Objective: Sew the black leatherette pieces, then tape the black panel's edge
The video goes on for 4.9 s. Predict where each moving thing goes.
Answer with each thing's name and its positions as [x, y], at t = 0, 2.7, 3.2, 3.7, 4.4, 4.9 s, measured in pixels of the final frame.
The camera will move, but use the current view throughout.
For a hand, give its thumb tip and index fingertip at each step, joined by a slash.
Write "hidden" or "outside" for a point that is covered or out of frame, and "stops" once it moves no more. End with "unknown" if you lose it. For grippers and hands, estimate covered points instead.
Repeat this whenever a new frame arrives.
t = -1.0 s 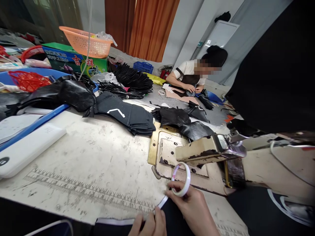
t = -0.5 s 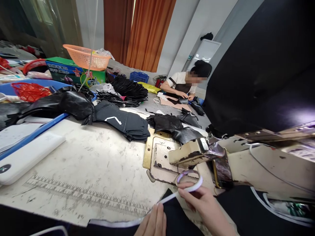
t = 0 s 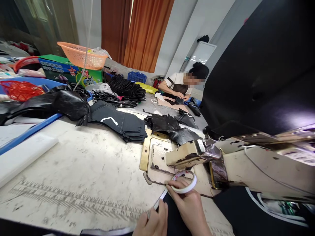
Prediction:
white tape roll: [184, 182] hidden hidden [213, 226] [220, 223] [213, 214]
black fabric panel: hidden hidden [190, 235] [190, 235] [190, 235] outside

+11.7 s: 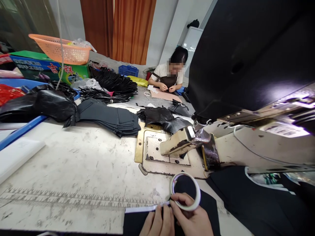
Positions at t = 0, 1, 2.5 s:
white tape roll: [185, 191] [184, 177] [195, 170]
black fabric panel: [176, 222] hidden [194, 210]
right hand: [170, 200]/[170, 200] [174, 188]/[171, 186] [183, 177]/[182, 178]

